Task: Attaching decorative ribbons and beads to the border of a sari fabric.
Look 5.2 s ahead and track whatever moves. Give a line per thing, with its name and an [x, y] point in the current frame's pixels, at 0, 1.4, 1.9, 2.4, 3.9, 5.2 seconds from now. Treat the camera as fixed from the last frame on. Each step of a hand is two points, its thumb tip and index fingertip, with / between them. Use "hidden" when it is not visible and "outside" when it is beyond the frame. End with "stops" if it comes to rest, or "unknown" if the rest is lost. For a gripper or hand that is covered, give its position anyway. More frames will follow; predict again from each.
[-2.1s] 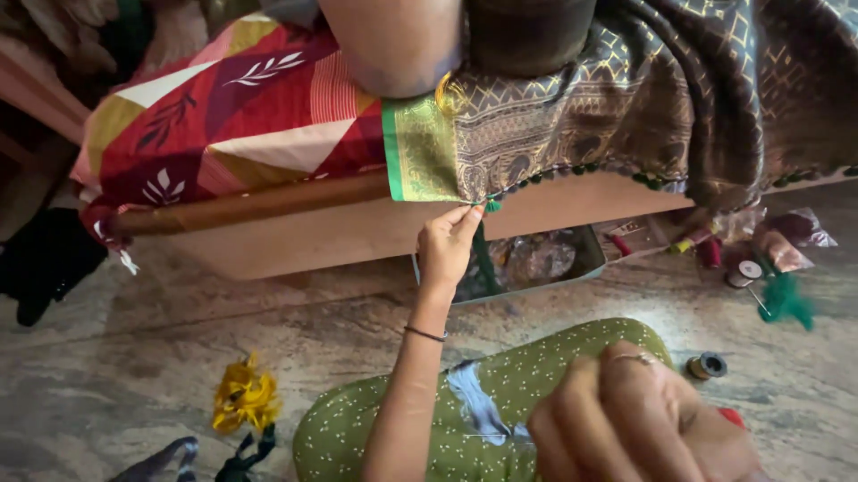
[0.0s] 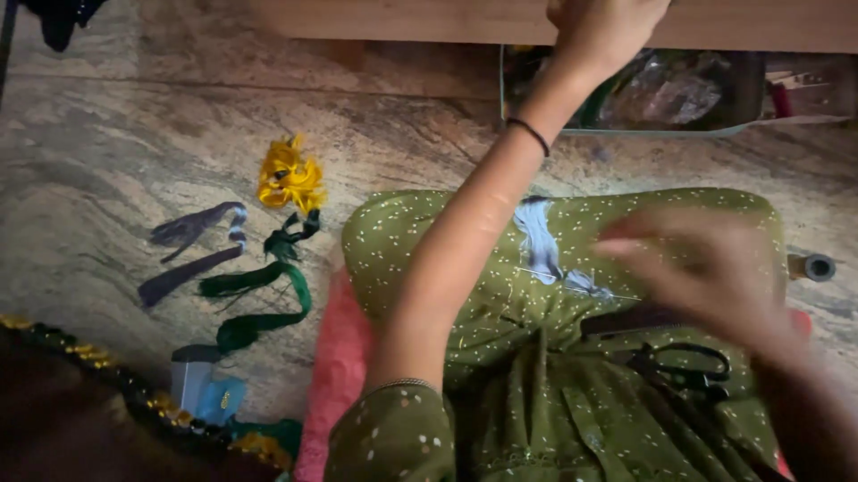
right hand: [582, 260]/[572, 241] outside unknown

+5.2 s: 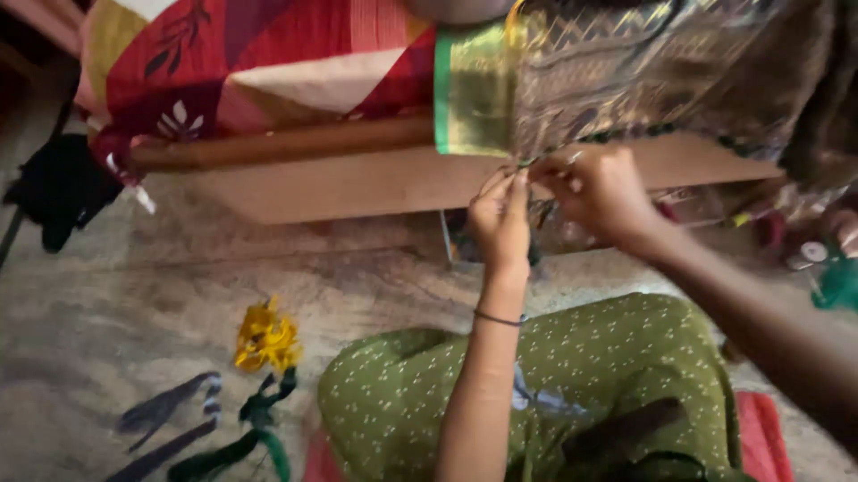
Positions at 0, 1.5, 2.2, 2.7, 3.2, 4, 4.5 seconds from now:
green thread skein with needle: hidden [546, 231] [552, 221] [552, 228] [549, 224] [542, 209] [560, 205]
left hand: [523, 177]/[528, 174] [541, 180]/[554, 182] [548, 172]/[549, 178] [553, 175]/[546, 178] [557, 174]/[547, 175] [553, 156]/[552, 155] [567, 160]/[566, 149]
right hand: [539, 178]/[535, 169] [555, 182]/[553, 172] [578, 190]/[570, 174] [569, 182]/[561, 176] [570, 166]/[565, 166] [559, 171]/[562, 174] [574, 164]/[575, 150]

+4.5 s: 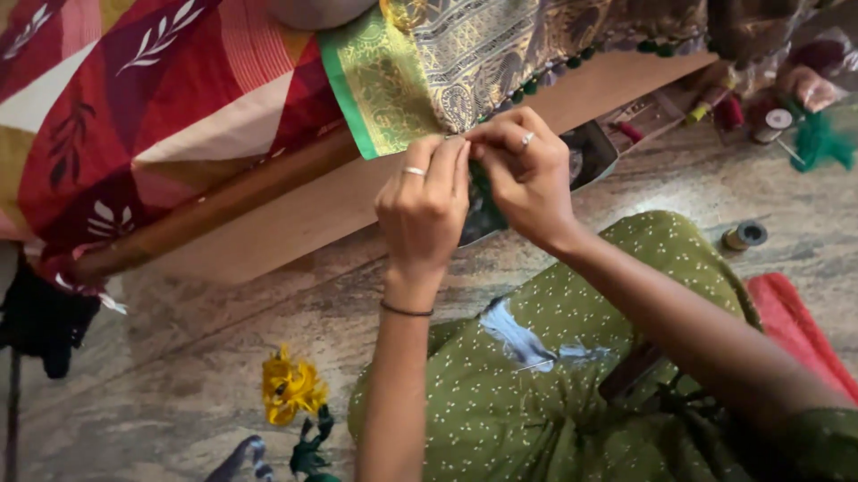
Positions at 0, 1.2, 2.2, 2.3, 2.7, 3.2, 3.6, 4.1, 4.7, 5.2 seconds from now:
black-handled scissors: [666, 395] [666, 395] [666, 395] [666, 395] [666, 395] [666, 395] [666, 395] [678, 412] [689, 290] [597, 231]
green thread skein with needle: [480, 194] [478, 192] [490, 187] [485, 189] [491, 190] [491, 207] [492, 196] [489, 189] stops
thin gold thread: hidden hidden hidden hidden hidden [452, 179] hidden hidden hidden [432, 155]
left hand: [465, 149]/[458, 139] [449, 139]/[457, 148] [460, 145]/[457, 145] [456, 143]/[454, 143] [452, 140]/[444, 144] [464, 138]/[471, 169] [481, 151]/[446, 114] [470, 137]/[428, 148] [424, 158]/[425, 159] [425, 169]/[425, 168]
right hand: [480, 146]/[474, 133] [488, 150]/[488, 148] [486, 136]/[487, 130] [487, 138]/[487, 131] [503, 134]/[505, 129] [495, 123]/[495, 123] [526, 185]/[530, 182] [699, 413]/[677, 401] [687, 319]/[690, 304] [609, 266]/[627, 268]

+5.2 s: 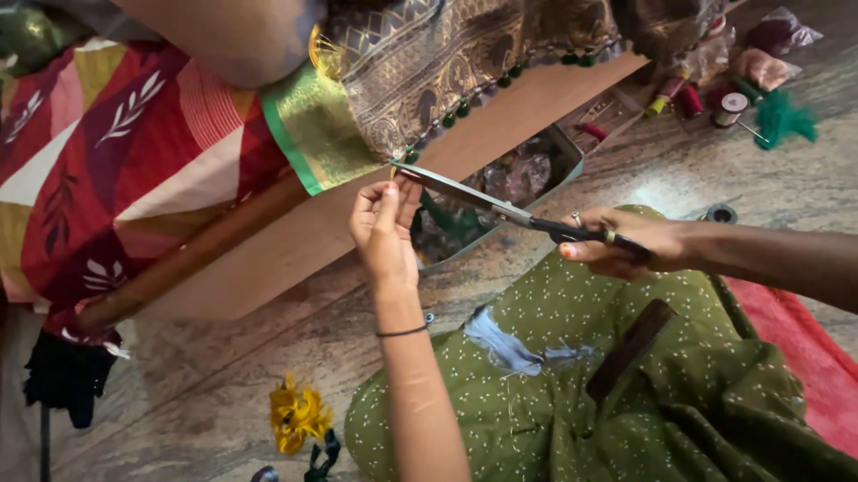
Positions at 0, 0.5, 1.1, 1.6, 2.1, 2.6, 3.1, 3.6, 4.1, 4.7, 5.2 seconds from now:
black-handled scissors: [536, 222] [546, 218] [557, 152] [538, 144] [534, 149] [563, 155] [665, 404] stops
green thread skein with needle: [436, 212] [437, 203] [448, 228] [446, 225] [457, 237] [450, 228] [457, 250] [579, 292] [516, 295] stops
thin gold thread: [393, 174] hidden hidden hidden hidden hidden hidden hidden hidden hidden [389, 312]
left hand: [389, 187]/[389, 186] [400, 176]/[391, 163] [418, 177]/[431, 174] [423, 191]/[438, 183] [429, 190]/[442, 184] [420, 200]/[430, 193] [448, 219]/[461, 209] [428, 231]/[423, 222] [400, 287]/[399, 296] [390, 295]/[389, 297] [385, 323]/[388, 320]
right hand: [565, 255]/[584, 256] [582, 245]/[609, 252] [608, 202]/[613, 166] [585, 185]/[607, 148] [580, 194]/[607, 153] [620, 188]/[633, 164] [614, 349]/[626, 336] [654, 313]/[643, 288] [566, 410]/[543, 403] [509, 431]/[482, 426] [489, 407]/[486, 410]

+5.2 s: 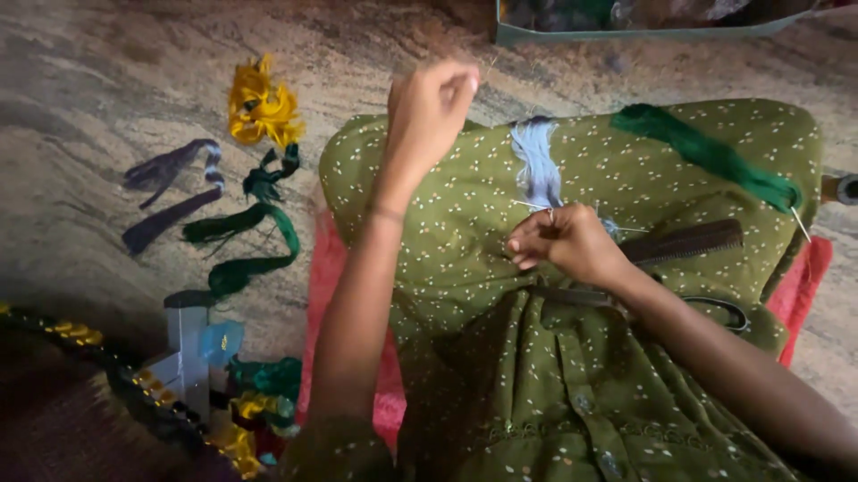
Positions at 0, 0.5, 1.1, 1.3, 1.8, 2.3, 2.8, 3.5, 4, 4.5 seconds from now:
dark brown comb: [677, 242] [677, 242] [677, 242] [677, 242] [677, 242] [677, 242] [677, 242] [677, 242] [677, 242] [681, 299]
green thread skein with needle: [708, 154] [708, 154] [708, 154] [708, 154] [708, 154] [708, 154] [708, 154] [725, 171] [691, 172] [536, 186]
light blue thread skein with needle: [536, 162] [536, 162] [536, 162] [536, 162] [536, 162] [536, 162] [538, 165] [565, 137] [512, 103] [607, 109]
thin gold thread: [488, 66] [484, 229] [486, 241] [497, 259] [693, 279] hidden hidden hidden hidden hidden
left hand: [476, 77]/[477, 75] [476, 239]/[486, 228] [459, 232]/[468, 222] [443, 233]/[451, 221] [412, 256]/[415, 255] [421, 246]/[401, 239] [463, 218]/[456, 207] [587, 108]/[602, 100] [487, 46]/[505, 40] [652, 18]/[659, 28]
right hand: [521, 244]/[514, 243] [499, 241]/[497, 231] [505, 250]/[506, 209] [541, 222]/[537, 185] [681, 241]/[708, 219] [680, 152]/[681, 126] [521, 222]/[521, 216] [773, 200]/[796, 178] [709, 239]/[722, 228] [672, 301]/[675, 271]

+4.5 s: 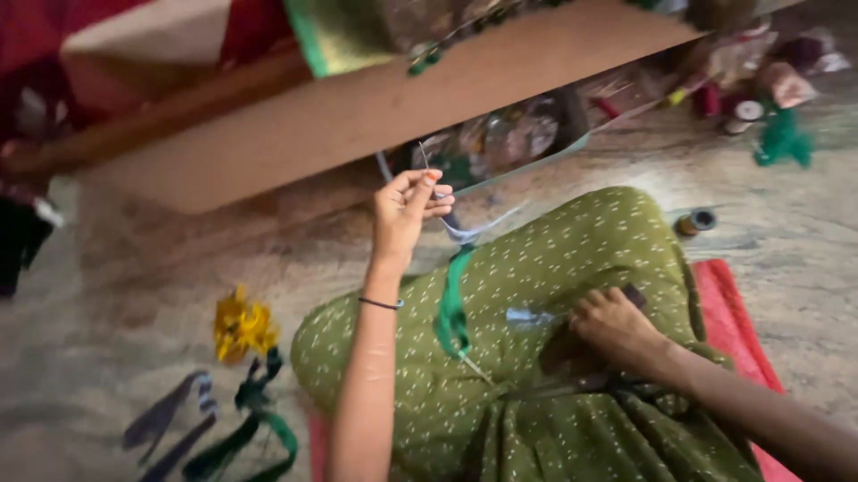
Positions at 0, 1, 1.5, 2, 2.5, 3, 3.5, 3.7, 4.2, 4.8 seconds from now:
dark brown comb: [590, 331] [721, 233] [732, 213] [694, 219] [708, 216] [680, 229] [690, 217] [688, 220] [670, 227] [684, 209]
light blue thread skein with needle: [459, 228] [661, 236] [642, 229] [634, 233] [621, 238] [626, 233] [611, 236] stops
left hand: [425, 177]/[437, 179] [626, 250]/[629, 251] [588, 242]/[593, 242] [589, 240]/[594, 236] [568, 255]/[574, 254] [565, 263]/[572, 262] [548, 258]/[552, 255] [544, 260]/[549, 257] [552, 263]/[555, 261] [563, 255]/[561, 251]
right hand: [589, 336]/[576, 312] [707, 228]/[710, 230] [706, 235]/[703, 239] [681, 248]/[684, 234] [704, 227]/[706, 213] [685, 234]/[684, 218] [701, 221]/[703, 216] [706, 217]/[710, 212] [688, 222]/[690, 220] [692, 217]/[697, 210]

